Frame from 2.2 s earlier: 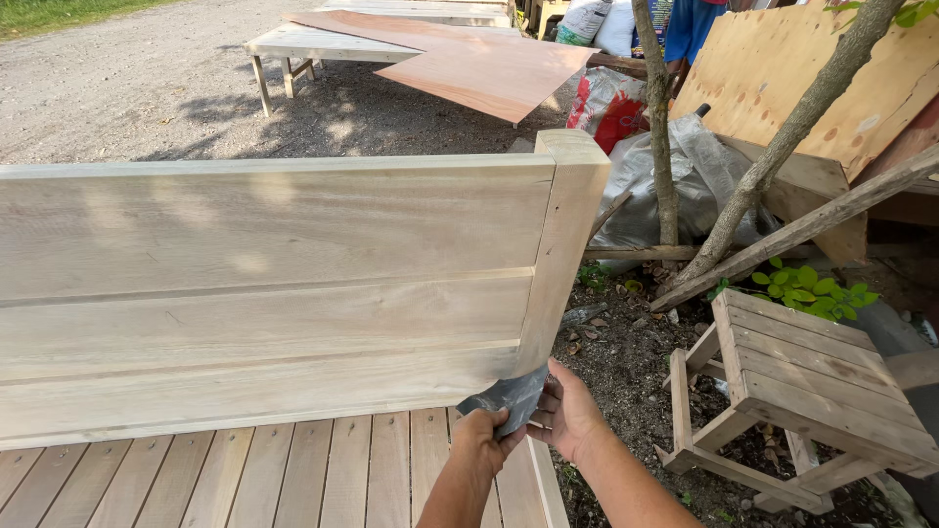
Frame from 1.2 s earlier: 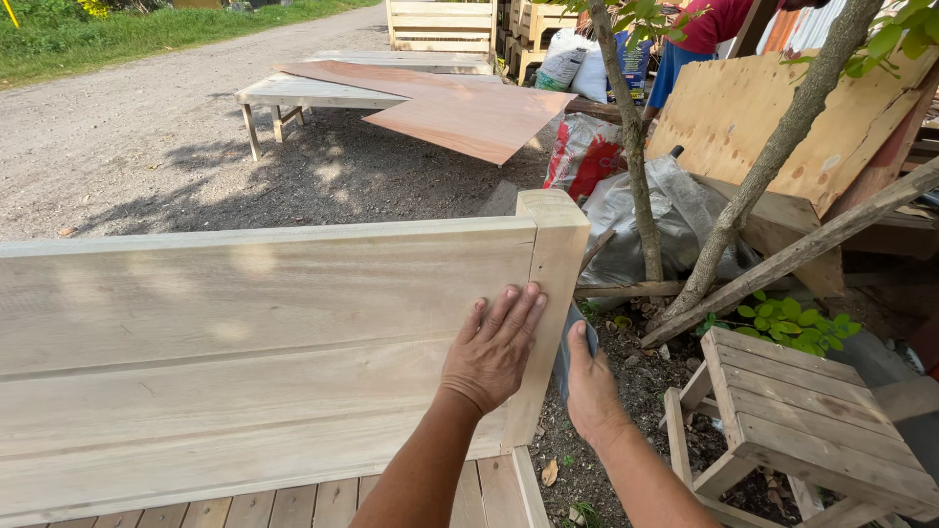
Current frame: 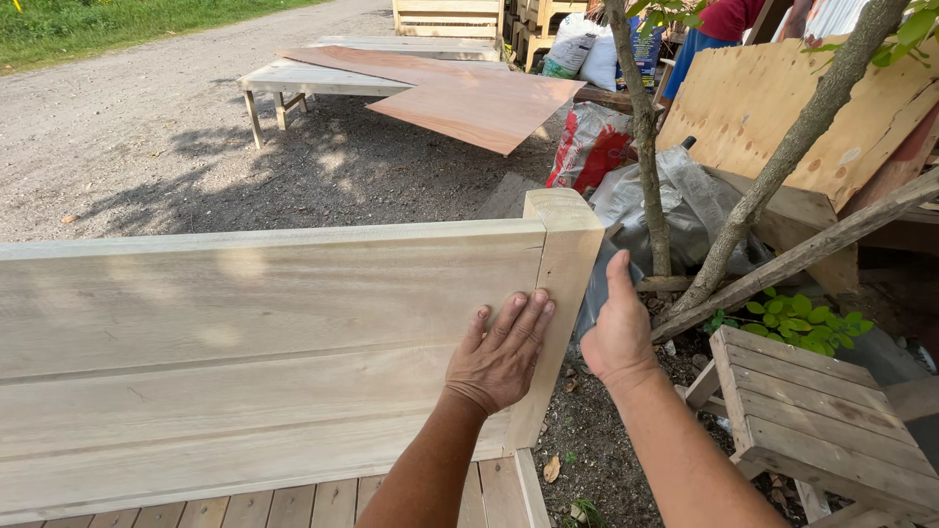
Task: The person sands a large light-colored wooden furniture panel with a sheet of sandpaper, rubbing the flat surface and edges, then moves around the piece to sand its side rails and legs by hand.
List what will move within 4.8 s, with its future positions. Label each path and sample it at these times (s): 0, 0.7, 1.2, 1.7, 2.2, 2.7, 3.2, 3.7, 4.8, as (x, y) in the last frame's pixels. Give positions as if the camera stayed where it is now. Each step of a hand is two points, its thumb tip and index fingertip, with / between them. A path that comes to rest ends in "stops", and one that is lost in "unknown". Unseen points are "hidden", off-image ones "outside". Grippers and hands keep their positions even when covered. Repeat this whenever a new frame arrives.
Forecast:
dark gray sandpaper sheet: (596, 286) (566, 208) (573, 203) (557, 192) (555, 191) (547, 186) (536, 180) stops
left hand: (537, 343)/(550, 301) (534, 341)/(547, 299) (534, 343)/(547, 300) (539, 336)/(536, 282) (545, 250)/(530, 194) (543, 254)/(522, 202) (544, 258)/(531, 205) (544, 266)/(535, 206) (547, 266)/(535, 201)
right hand: (626, 258)/(580, 247) (584, 226)/(566, 209) (544, 229)/(538, 207) (530, 217)/(526, 194) (552, 200)/(554, 187) (533, 210)/(526, 184) (514, 216)/(505, 185) (516, 206)/(512, 179) (518, 203)/(518, 184)

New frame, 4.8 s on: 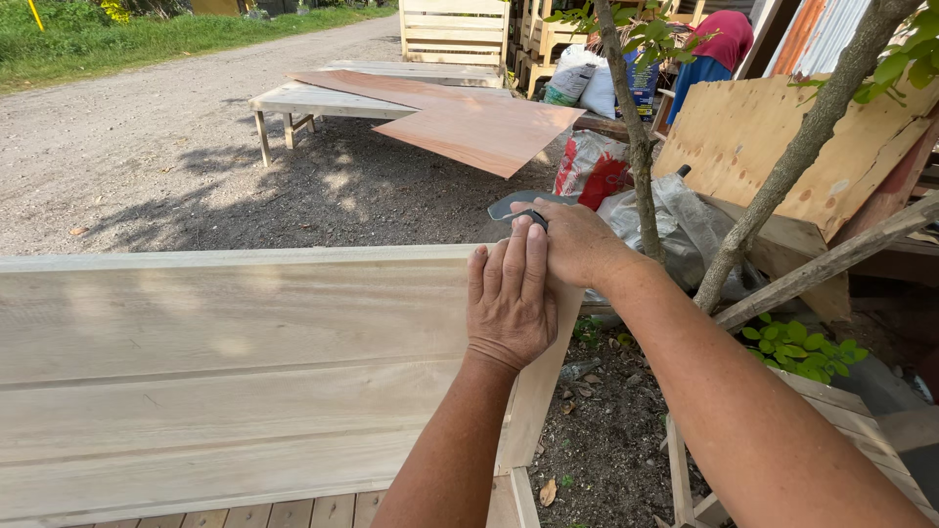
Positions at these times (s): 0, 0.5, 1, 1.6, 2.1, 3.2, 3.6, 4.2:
dark gray sandpaper sheet: (528, 205) (529, 210) (540, 208) (538, 207) (564, 207) (603, 264) (595, 248) (604, 261)
right hand: (518, 226)/(518, 208) (522, 218)/(539, 238) (532, 210)/(541, 225) (533, 208)/(543, 233) (572, 207)/(566, 230) (624, 262)/(593, 248) (608, 252)/(586, 238) (623, 265)/(595, 248)

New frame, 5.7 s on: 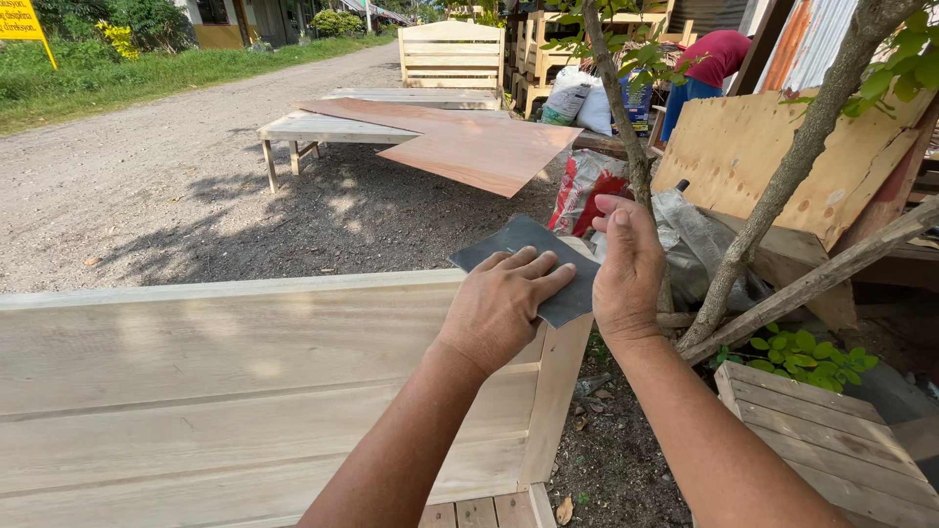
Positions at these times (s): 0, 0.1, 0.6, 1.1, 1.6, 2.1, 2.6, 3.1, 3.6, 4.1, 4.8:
dark gray sandpaper sheet: (531, 267) (484, 273) (476, 262) (452, 278) (477, 282) (349, 299) (432, 276) (278, 314) (300, 298) (442, 287) (238, 302)
left hand: (540, 315)/(568, 263) (482, 320)/(510, 267) (519, 284)/(520, 250) (520, 294)/(517, 248) (530, 296)/(523, 246) (421, 294)/(420, 253) (486, 297)/(498, 259) (353, 299)/(347, 265) (366, 296)/(367, 260) (503, 299)/(499, 252) (311, 315)/(307, 260)
right hand: (624, 208)/(595, 205) (589, 207)/(567, 211) (545, 213)/(536, 235) (552, 200)/(535, 207) (550, 199)/(526, 209) (554, 195)/(525, 221) (528, 219)/(503, 203) (479, 235)/(476, 213) (504, 216)/(490, 208) (621, 174)/(551, 167) (605, 176)/(537, 175)

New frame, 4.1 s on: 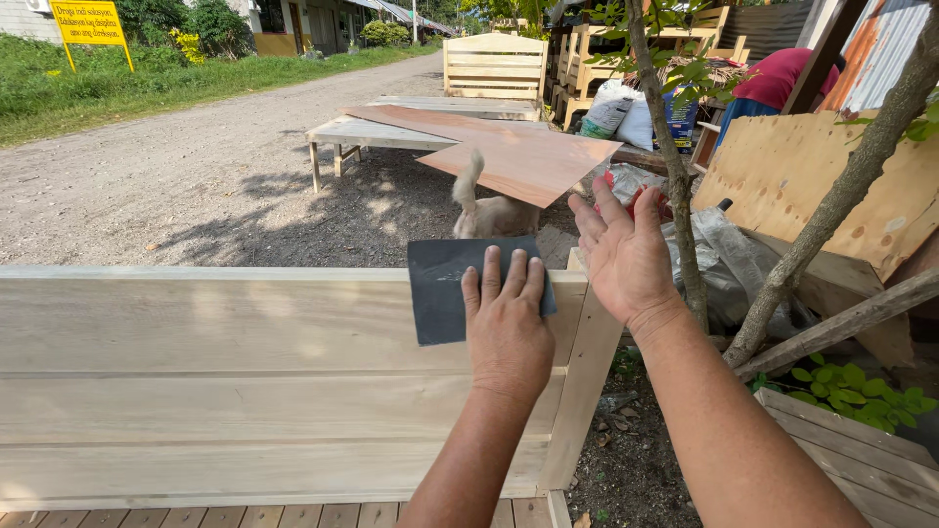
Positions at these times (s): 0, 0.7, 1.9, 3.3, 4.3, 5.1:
dark gray sandpaper sheet: (475, 289) (286, 290) (328, 291) (238, 305) (298, 301) (126, 315)
left hand: (535, 305)/(533, 259) (350, 307)/(350, 255) (383, 309)/(390, 267) (314, 289)/(304, 258) (363, 295)/(363, 258) (201, 281)/(201, 258)
right hand: (661, 188)/(590, 179) (644, 189)/(575, 186) (496, 259)/(500, 245) (444, 269)/(451, 261) (452, 258)/(469, 276) (450, 258)/(469, 284)

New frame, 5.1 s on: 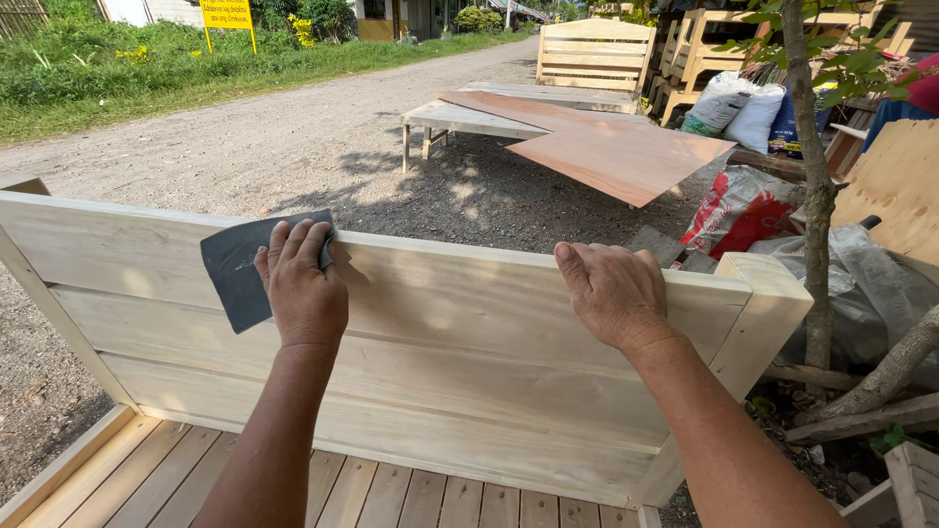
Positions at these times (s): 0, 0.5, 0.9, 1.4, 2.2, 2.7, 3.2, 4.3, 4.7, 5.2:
dark gray sandpaper sheet: (264, 268) (463, 269) (266, 252) (385, 267) (404, 328) (323, 343) (356, 338) (445, 297) (497, 336) (449, 326)
left hand: (326, 245)/(326, 224) (516, 280)/(523, 247) (330, 240)/(335, 217) (453, 255)/(454, 233) (447, 314)/(415, 286) (342, 316)/(312, 289) (390, 313)/(350, 290) (461, 315)/(455, 297) (504, 327)/(509, 301) (437, 333)/(431, 301)
right hand: (562, 248)/(573, 277) (571, 243)/(583, 204) (566, 250)/(582, 213) (570, 234)/(591, 194) (552, 255)/(563, 236) (545, 259)/(557, 248) (550, 258)/(562, 254) (509, 340)/(506, 280) (482, 413)/(501, 296) (495, 411)/(482, 319)

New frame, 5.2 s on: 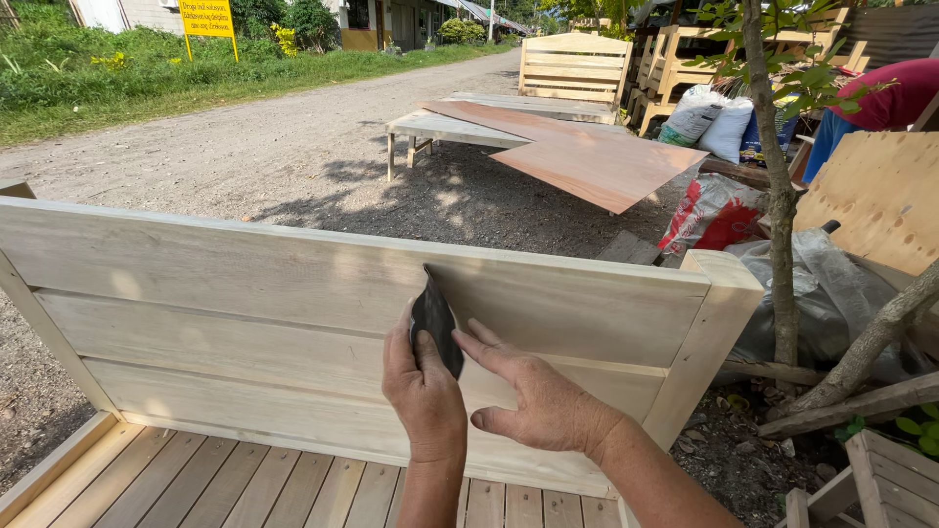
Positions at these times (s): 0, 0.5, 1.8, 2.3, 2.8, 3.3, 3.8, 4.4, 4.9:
dark gray sandpaper sheet: (436, 326) (382, 333) (378, 336) (383, 331) (386, 323) (383, 317) (384, 332) (294, 346) (322, 331)
left hand: (424, 332)/(418, 302) (421, 322)/(392, 299) (441, 372)/(388, 316) (406, 368)/(373, 310) (418, 350)/(370, 299) (420, 346)/(391, 293) (439, 340)/(398, 313) (332, 328)/(289, 302) (365, 327)/(332, 299)
right hand: (481, 407)/(468, 319) (551, 291)/(552, 249) (545, 295)/(557, 247) (543, 295)/(555, 245) stops

